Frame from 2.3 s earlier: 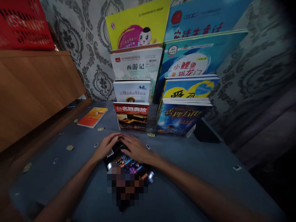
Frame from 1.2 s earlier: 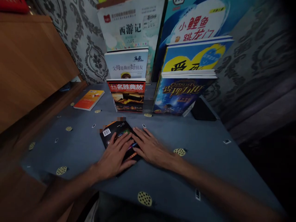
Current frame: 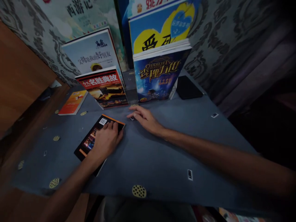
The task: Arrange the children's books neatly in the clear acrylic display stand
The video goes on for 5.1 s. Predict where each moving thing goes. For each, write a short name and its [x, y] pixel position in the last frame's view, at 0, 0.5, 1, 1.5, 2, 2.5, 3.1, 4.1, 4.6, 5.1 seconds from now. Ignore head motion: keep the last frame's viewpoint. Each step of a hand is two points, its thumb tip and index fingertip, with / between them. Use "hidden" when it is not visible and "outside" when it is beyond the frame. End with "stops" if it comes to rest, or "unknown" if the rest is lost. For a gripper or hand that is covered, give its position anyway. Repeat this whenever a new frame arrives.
black and orange animal book with lion cover: [99, 144] [100, 143] [99, 143] [101, 145] [106, 141] [105, 139] [104, 144] [103, 145] [103, 141] [100, 128]
left hand: [121, 129]/[116, 128] [118, 127]/[117, 127] [119, 129]/[118, 126] [91, 140]/[94, 136] [117, 164]/[115, 150] [117, 155]/[117, 149] [117, 156]/[118, 149] [93, 149]/[108, 146] [92, 145]/[104, 139] [80, 126]/[86, 126]
right hand: [133, 114]/[127, 110] [131, 116]/[124, 110] [128, 123]/[121, 121] [118, 128]/[114, 122] [110, 124]/[107, 117] [111, 127]/[108, 121] [128, 145]/[120, 148] [127, 155]/[118, 152] [126, 171]/[120, 149] [115, 140]/[113, 139]

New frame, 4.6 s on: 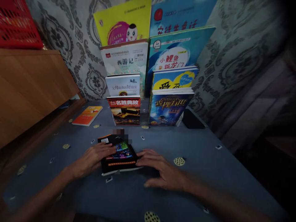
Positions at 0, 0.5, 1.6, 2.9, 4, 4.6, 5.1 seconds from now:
black and orange animal book with lion cover: [118, 154] [122, 140] [115, 129] [130, 104] [127, 107] [127, 111] [127, 110]
left hand: [106, 158]/[118, 153] [109, 135]/[110, 136] [122, 141]/[118, 137] [117, 105]/[115, 108] [116, 110]/[115, 111] [114, 115]/[113, 112] [113, 112]/[114, 110]
right hand: [142, 190]/[134, 166] [134, 154]/[130, 154] [137, 145]/[134, 141] [144, 108]/[141, 106] [143, 113]/[141, 113] [141, 114]/[140, 109] [142, 113]/[141, 113]

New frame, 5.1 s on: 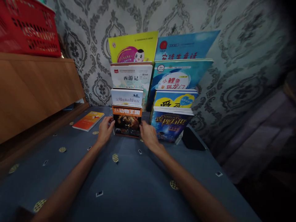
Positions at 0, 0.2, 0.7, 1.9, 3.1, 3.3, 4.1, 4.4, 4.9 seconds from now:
left hand: [114, 121]/[115, 119] [114, 119]/[114, 119] [114, 118]/[114, 120] [127, 130]/[127, 130] [125, 130]/[129, 126] [124, 130]/[128, 126] [104, 120]/[108, 119] [104, 123]/[109, 122] [102, 125]/[107, 122]
right hand: [141, 126]/[141, 125] [142, 126]/[140, 125] [142, 126]/[140, 124] [142, 127]/[139, 123] [141, 130]/[138, 126] [140, 138]/[134, 130] [141, 140]/[133, 133] stops

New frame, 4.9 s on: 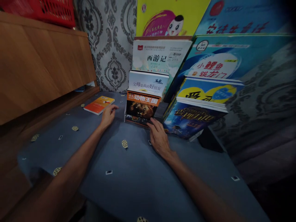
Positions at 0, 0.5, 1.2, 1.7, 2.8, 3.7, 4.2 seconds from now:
orange and yellow illustrated storybook: [99, 105] [100, 105] [99, 104] [99, 116] [115, 151] [114, 154] [123, 164]
left hand: [114, 110]/[118, 109] [102, 112]/[97, 109] [105, 114]/[104, 111] [102, 124]/[104, 124] [116, 134]/[122, 131] [116, 128]/[121, 126] [130, 136]/[135, 134]
right hand: [152, 131]/[145, 123] [152, 134]/[143, 129] [151, 134]/[143, 133] [149, 135]/[142, 134] [139, 146]/[131, 145] [122, 141]/[121, 130] [134, 158]/[134, 143]

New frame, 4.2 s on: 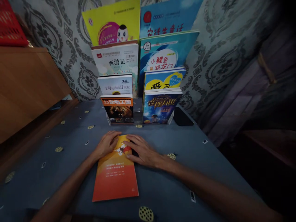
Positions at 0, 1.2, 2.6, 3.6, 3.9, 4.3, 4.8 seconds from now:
orange and yellow illustrated storybook: [117, 166] [118, 161] [122, 149] [131, 155] [131, 159] stops
left hand: [117, 138]/[122, 134] [125, 200]/[130, 169] [121, 131]/[114, 131] [122, 129]/[121, 129] [121, 142]/[123, 138] [119, 145]/[121, 137] [121, 145]/[122, 137]
right hand: [125, 156]/[122, 143] [131, 176]/[123, 158] [135, 144]/[131, 142] [138, 139]/[143, 144] [140, 144]/[146, 148] [121, 156]/[116, 145] [142, 141]/[136, 135]

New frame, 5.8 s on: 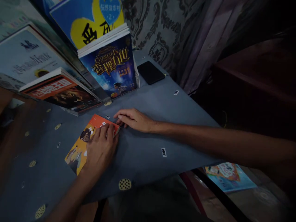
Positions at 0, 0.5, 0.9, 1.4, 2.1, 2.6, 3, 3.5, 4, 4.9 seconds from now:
orange and yellow illustrated storybook: [92, 146] [94, 141] [92, 144] [90, 148] [90, 150] [87, 149] [85, 149] [81, 152] [77, 157] [80, 152]
left hand: [116, 133]/[114, 125] [116, 131]/[115, 125] [114, 131]/[114, 126] [111, 133]/[113, 129] [112, 138]/[112, 134] [100, 181]/[92, 156] [103, 166]/[102, 152] [100, 165]/[99, 152] [99, 163]/[102, 151] [96, 162]/[100, 152]
right hand: [118, 116]/[112, 120] [119, 113]/[113, 117] [119, 115]/[111, 117] [117, 121]/[110, 122] [116, 135]/[116, 136] [102, 128]/[97, 124] [95, 129]/[91, 123] [96, 141]/[92, 137] [99, 157]/[92, 153] [104, 165]/[104, 170]

